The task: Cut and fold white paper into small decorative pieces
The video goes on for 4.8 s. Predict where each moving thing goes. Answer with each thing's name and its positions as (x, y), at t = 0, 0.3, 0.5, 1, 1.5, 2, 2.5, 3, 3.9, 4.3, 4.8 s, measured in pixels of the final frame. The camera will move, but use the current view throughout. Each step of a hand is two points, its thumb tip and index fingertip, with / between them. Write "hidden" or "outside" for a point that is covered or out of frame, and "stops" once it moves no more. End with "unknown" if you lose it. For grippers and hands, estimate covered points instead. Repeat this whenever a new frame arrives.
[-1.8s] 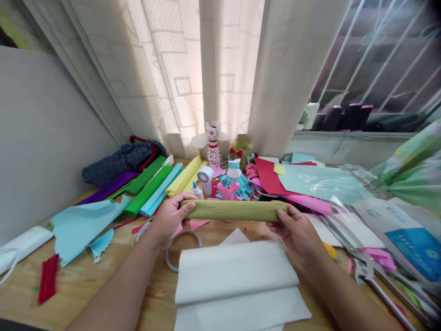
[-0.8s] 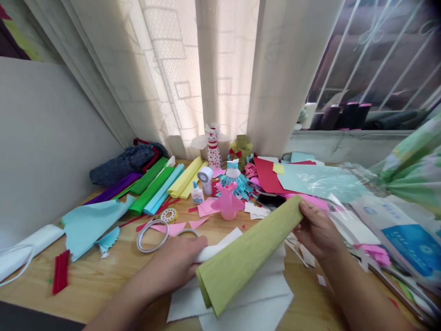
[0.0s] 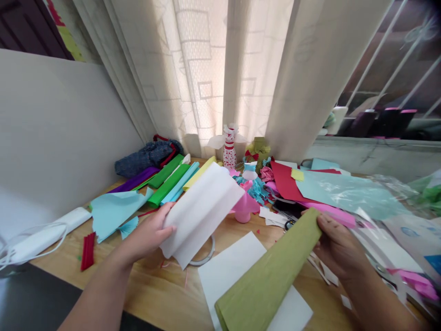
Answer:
olive green crepe paper roll: (269, 274) (268, 275) (265, 274) (191, 169) (181, 179) (171, 188) (171, 188) (171, 188) (167, 186) (162, 176) (164, 182)
folded white crepe paper: (201, 211) (194, 215) (194, 209) (68, 171) (179, 252) (259, 299) (263, 312) (242, 313) (238, 297) (260, 303) outside
left hand: (174, 225)/(180, 207) (166, 230)/(174, 211) (164, 222)/(169, 204) (107, 204)/(99, 190) (184, 274)/(200, 268) unknown
right hand: (315, 219)/(305, 214) (313, 219)/(304, 216) (311, 219)/(304, 216) (207, 187)/(210, 174) (219, 242)/(211, 229) (281, 301)/(268, 281) (297, 281)/(295, 292) (282, 285)/(289, 301) outside/(233, 267) outside/(254, 260) outside/(269, 300)

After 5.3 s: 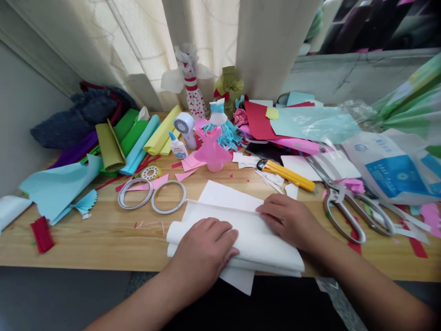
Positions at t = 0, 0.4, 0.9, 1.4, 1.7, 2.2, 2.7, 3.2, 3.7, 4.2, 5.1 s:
folded white crepe paper: (238, 241) (236, 240) (236, 239) (234, 240) (234, 240) (235, 239) (228, 244) (229, 247) (227, 243) stops
yellow utility knife: (287, 175) (287, 175) (287, 175) (287, 175) (287, 175) (287, 175) (281, 171) (352, 244) outside (377, 270) (350, 271)
left hand: (236, 251)/(238, 237) (233, 236)/(237, 215) (244, 254)/(236, 218) (247, 263)/(235, 218) (243, 268)/(232, 217) (212, 241)/(200, 206) (262, 262)/(253, 221) (275, 275)/(260, 222) (297, 269)/(278, 226) (302, 283)/(285, 227) (309, 299)/(280, 231)
right hand: (264, 212)/(257, 214) (261, 217)/(252, 215) (259, 220)/(253, 219) (243, 227)/(238, 215) (252, 228)/(249, 213) (285, 224)/(275, 211) (287, 175)/(284, 171) (370, 257)/(348, 230) outside/(399, 219) (399, 282)/(365, 226) (389, 304)/(362, 272)

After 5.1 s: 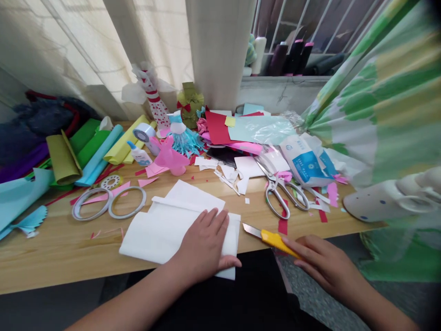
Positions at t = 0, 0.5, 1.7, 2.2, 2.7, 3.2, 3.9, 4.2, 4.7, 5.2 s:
folded white crepe paper: (181, 235) (195, 225) stops
yellow utility knife: (278, 242) (279, 257) (307, 274) (297, 276) (291, 270) (295, 270) (298, 266) (295, 263) (290, 261) (289, 257)
flat white paper sheet: (195, 197) (213, 196) (221, 197) stops
left hand: (241, 267)/(229, 220) (233, 274)/(238, 231) (234, 264)/(239, 233) (233, 263)/(239, 233) (233, 264)/(239, 233) (234, 264)/(240, 234) (239, 273)/(247, 236) (238, 273)/(247, 236) (238, 273)/(242, 232) (236, 275)/(241, 234)
right hand: (298, 260)/(283, 240) (299, 273)/(283, 255) (316, 286)/(309, 271) (316, 290)/(297, 265) (309, 286)/(292, 259) (314, 287)/(297, 261) (317, 280)/(299, 256) (314, 277)/(296, 253) (307, 275)/(290, 251) (305, 271)/(289, 248)

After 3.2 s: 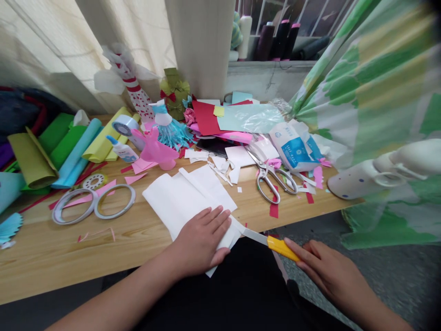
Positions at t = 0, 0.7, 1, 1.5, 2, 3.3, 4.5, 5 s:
yellow utility knife: (285, 249) (287, 245) (285, 243) (280, 242) (279, 238) (273, 237) (269, 258) (264, 250)
flat white paper sheet: (212, 188) (212, 188) (212, 188) (212, 188) (212, 188) (212, 188) (218, 194) (217, 195)
left hand: (228, 251)/(233, 222) (233, 258)/(240, 223) stops
right hand: (302, 262)/(286, 241) (304, 256)/(288, 236) (301, 253)/(285, 234) (296, 252)/(280, 233) (294, 249)/(279, 231) (288, 249)/(276, 230) (289, 275)/(271, 254) (284, 269)/(266, 247)

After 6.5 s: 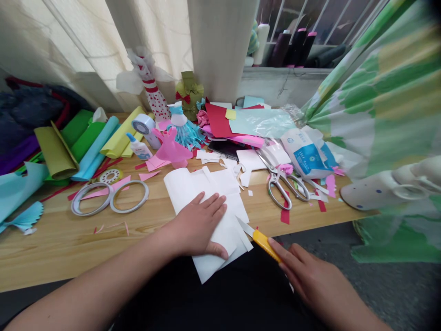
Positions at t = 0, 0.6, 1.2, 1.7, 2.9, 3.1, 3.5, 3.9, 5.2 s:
yellow utility knife: (267, 246) (264, 241) (263, 237) (265, 239) (262, 229) (262, 226) (263, 225) (261, 225) (254, 221)
left hand: (228, 253)/(227, 208) (223, 254)/(227, 209) (221, 251)/(224, 206) (221, 245)/(224, 204) (222, 244)/(224, 201) (223, 247)/(224, 201) (220, 250)/(224, 202) stops
right hand: (286, 264)/(270, 241) (282, 258)/(267, 236) (279, 254)/(265, 233) (284, 255)/(268, 235) (279, 241)/(263, 223) (277, 237)/(262, 221) (280, 238)/(265, 221) (277, 237)/(263, 220) (267, 235)/(257, 218)

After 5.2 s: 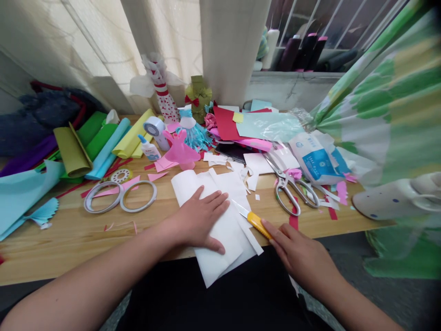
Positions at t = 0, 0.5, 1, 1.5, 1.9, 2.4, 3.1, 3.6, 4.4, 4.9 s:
yellow utility knife: (261, 226) (260, 225) (256, 220) (257, 219) (256, 216) (252, 212) (253, 213) (247, 206) (241, 199) (242, 200)
right hand: (275, 241)/(264, 223) (273, 239)/(262, 220) (268, 233)/(258, 215) (270, 231)/(260, 214) (269, 228)/(259, 212) (263, 223)/(254, 207) (263, 223)/(254, 207) (257, 215)/(249, 201) (249, 208)/(243, 195) (250, 209)/(244, 196)

